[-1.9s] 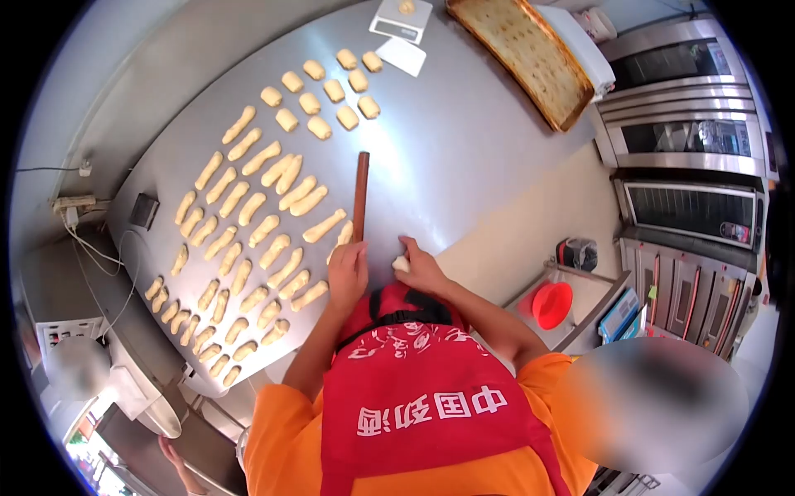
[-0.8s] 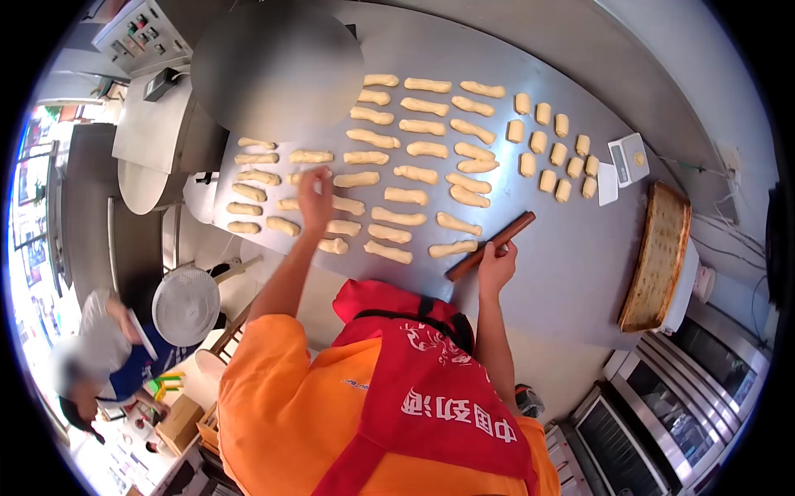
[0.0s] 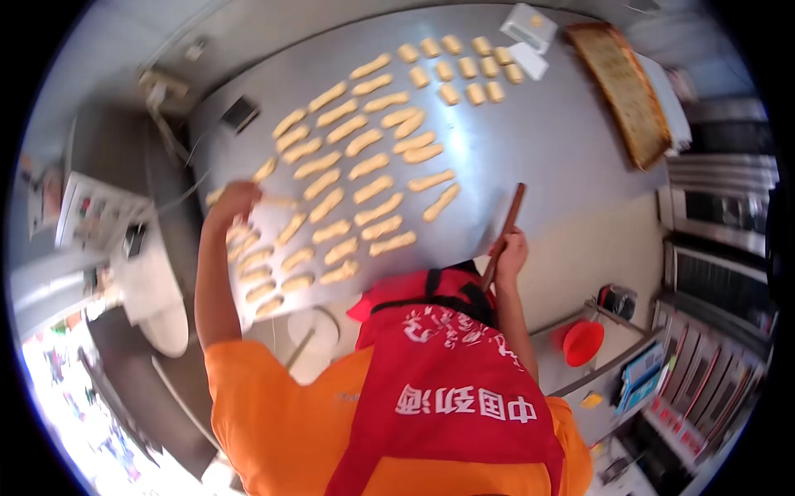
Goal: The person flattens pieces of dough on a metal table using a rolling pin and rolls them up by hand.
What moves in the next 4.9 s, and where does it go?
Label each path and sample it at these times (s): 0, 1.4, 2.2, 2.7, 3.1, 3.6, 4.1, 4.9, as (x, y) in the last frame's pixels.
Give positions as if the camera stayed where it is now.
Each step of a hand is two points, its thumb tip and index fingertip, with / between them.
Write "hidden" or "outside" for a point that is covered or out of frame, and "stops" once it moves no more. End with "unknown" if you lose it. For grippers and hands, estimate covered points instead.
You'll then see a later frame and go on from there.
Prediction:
wooden rolling pin: (504, 236) (536, 253) (523, 186) (538, 158) (516, 200) (489, 231) (470, 201) (456, 183)
pale dough piece: (271, 202) (513, 186) (514, 192) (519, 181) (520, 182) (513, 191) (516, 193) (508, 202)
left hand: (258, 194)/(256, 200) (510, 214)/(511, 178) (527, 169)/(528, 138) (544, 132)/(543, 122) (506, 204)/(507, 189) (493, 226)/(495, 193) (475, 224)/(488, 206) (518, 181)/(520, 175)
right hand: (508, 234)/(503, 227) (544, 254)/(538, 243) (539, 186)/(558, 176) (545, 168)/(557, 161) (531, 219)/(540, 214) (507, 237)/(527, 221) (525, 194)/(535, 180) (533, 187)/(536, 184)

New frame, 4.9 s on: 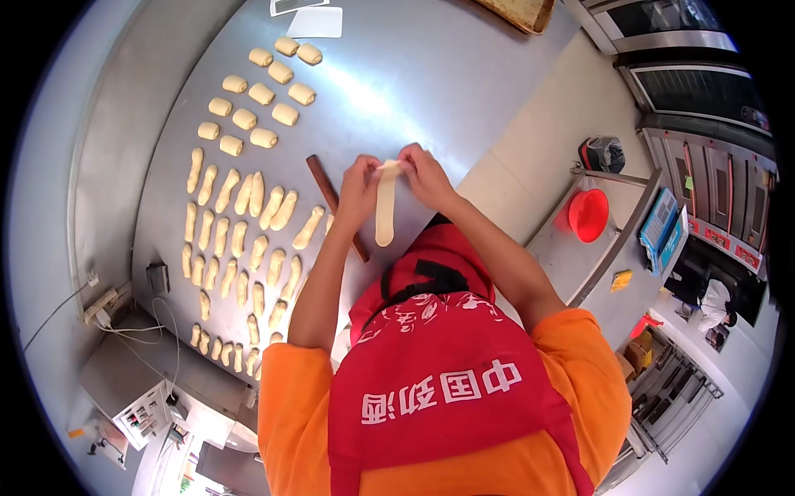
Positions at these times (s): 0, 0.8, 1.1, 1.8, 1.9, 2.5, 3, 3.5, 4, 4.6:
pale dough piece: (386, 198) (390, 187) (391, 164) (392, 166) (391, 164) (396, 169) (391, 158) (393, 173) (398, 200) (401, 222)
left hand: (381, 173)/(379, 165) (372, 178)/(374, 159) (385, 212)/(388, 197) (406, 250)/(401, 225) (400, 236)/(395, 212) (384, 143)/(383, 120) (391, 175)/(388, 153) (393, 198)/(392, 182) (397, 219)/(394, 205) (383, 232)/(382, 228)
right hand: (401, 164)/(403, 158) (417, 174)/(411, 161) (411, 205)/(405, 191) (418, 245)/(407, 226) (420, 227)/(411, 213) (396, 142)/(384, 127) (400, 172)/(392, 158) (409, 192)/(399, 182) (411, 215)/(407, 208) (410, 229)/(411, 215)

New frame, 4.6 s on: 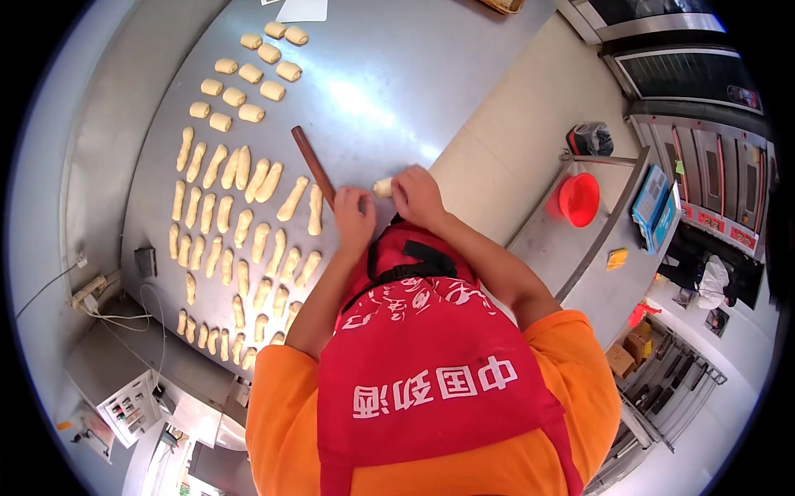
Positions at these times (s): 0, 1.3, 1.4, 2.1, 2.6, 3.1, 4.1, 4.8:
wooden rolling pin: (318, 174) (318, 174) (324, 180) (352, 169) (387, 176) (435, 174) (371, 168) (362, 89)
pale dough piece: (384, 187) (309, 49) stops
pale dough piece: (238, 311) (238, 311) (238, 311) (240, 295) (206, 319) (353, 140) (362, 157) (357, 134)
left hand: (366, 197)/(365, 193) (255, 293)/(252, 292) (246, 316)/(239, 313) (242, 300)/(237, 296) (187, 314)/(199, 307) (365, 150)/(349, 139) (354, 160)/(332, 136) (342, 59)/(328, 37)
right hand: (394, 194)/(394, 180) (309, 160)/(321, 137) (316, 194)/(326, 168) (349, 184)/(353, 177) (387, 194)/(386, 190) (433, 197)/(435, 188) (400, 175)/(392, 156) (374, 87)/(380, 69)

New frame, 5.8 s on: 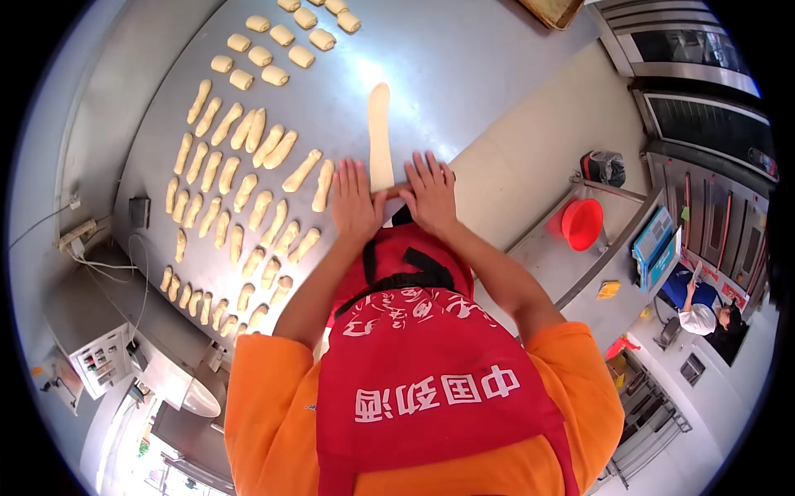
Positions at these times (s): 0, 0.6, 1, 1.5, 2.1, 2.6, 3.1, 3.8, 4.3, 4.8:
wooden rolling pin: (391, 192) (294, 175) stops
pale dough piece: (379, 139) (379, 143) (380, 142) (380, 169) (388, 90) (389, 125) (390, 126) (392, 135) (392, 123) (388, 143)
left hand: (382, 190)/(358, 161) (305, 203)/(287, 201) (367, 102)/(365, 95) (373, 151)/(375, 148) (380, 122)/(388, 109) (397, 200)/(395, 175) (379, 96)/(376, 86) (386, 96)/(386, 80) (388, 129)/(387, 111) (388, 167)/(388, 149)
right hand: (405, 192)/(409, 164) (400, 119)/(406, 104) (383, 94)/(384, 91) (399, 147)/(394, 142) (414, 115)/(408, 103) (405, 196)/(398, 172) (410, 101)/(410, 89) (402, 95)/(392, 81) (400, 129)/(392, 113) (401, 169)/(393, 153)

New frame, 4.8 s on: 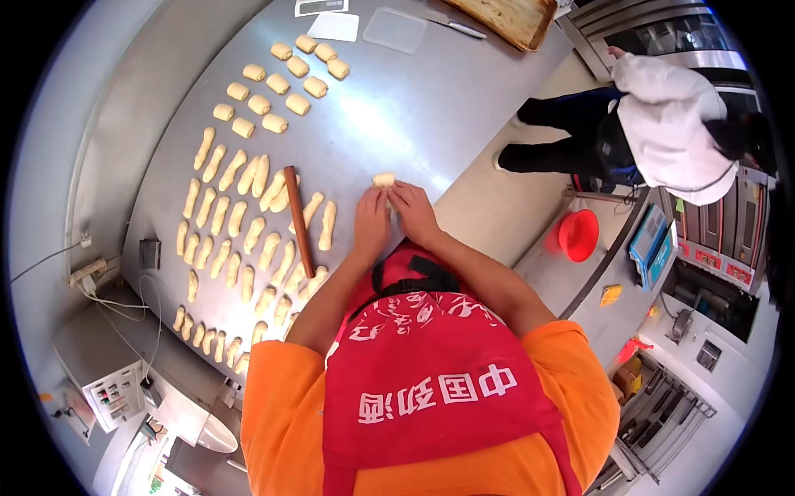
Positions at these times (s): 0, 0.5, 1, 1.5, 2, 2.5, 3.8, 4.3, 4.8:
pale dough piece: (384, 181) (390, 200) (393, 215) (384, 216) (323, 147) stops
left hand: (386, 204)/(384, 187) (390, 225)/(392, 210) (391, 240)/(391, 234) (331, 241)/(329, 239) (272, 311)/(268, 306) (291, 348)/(293, 344) (74, 410)/(71, 406) (71, 409)/(68, 404) unknown
right hand: (398, 205)/(389, 191) (406, 220)/(399, 213) (408, 235)/(402, 224) (377, 223)/(378, 196) (334, 177)/(345, 150) (357, 225)/(361, 208) (354, 345)/(357, 335) (345, 344)/(348, 335) (346, 342)/(349, 333)

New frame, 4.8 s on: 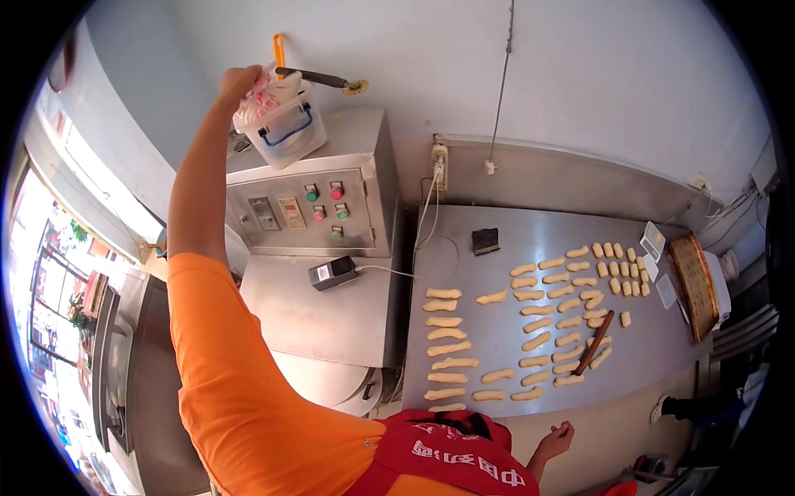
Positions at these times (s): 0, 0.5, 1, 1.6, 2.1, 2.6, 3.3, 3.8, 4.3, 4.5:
black-handled pastry wheel: (320, 78) (320, 78) (320, 78) (587, 222) (610, 235) (629, 247) (590, 229) (547, 123) (242, 67) (256, 82)
white and red plastic bag: (261, 97) (269, 88) (169, 169) (431, 333) (554, 385) (657, 339) (659, 319) stops
left hand: (261, 73)/(255, 86) (256, 65)/(247, 72) (203, 134)/(203, 131) (347, 231)/(339, 220) (550, 385)/(559, 368) (607, 327)/(605, 320) (578, 235)/(573, 231) (537, 157)/(531, 149) (248, 77)/(239, 59) (263, 98)/(263, 99)
right hand: (567, 424)/(566, 422) (524, 306)/(539, 288) (483, 228)/(494, 210) (535, 238)/(541, 237) (554, 369)/(524, 367) (668, 333)/(660, 320) (623, 399)/(618, 399) (613, 333)/(608, 335) (560, 355)/(556, 356) (562, 364)/(556, 367)

